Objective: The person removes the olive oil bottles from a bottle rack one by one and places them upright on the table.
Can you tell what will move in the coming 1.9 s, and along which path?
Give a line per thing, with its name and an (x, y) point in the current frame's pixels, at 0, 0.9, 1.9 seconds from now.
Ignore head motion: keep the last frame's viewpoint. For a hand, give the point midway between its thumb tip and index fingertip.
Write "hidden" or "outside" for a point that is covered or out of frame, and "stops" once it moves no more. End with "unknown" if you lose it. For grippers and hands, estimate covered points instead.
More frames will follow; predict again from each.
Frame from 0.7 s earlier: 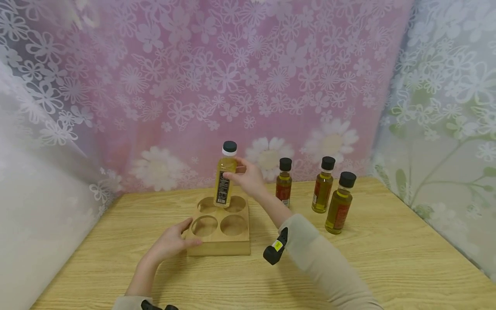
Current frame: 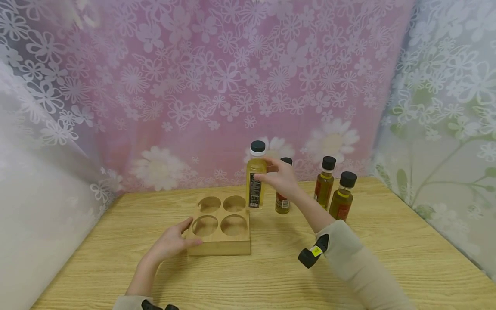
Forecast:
olive oil bottle with black label and white collar: (256, 177) (288, 198) (293, 202)
right hand: (262, 166) (294, 185) (301, 190)

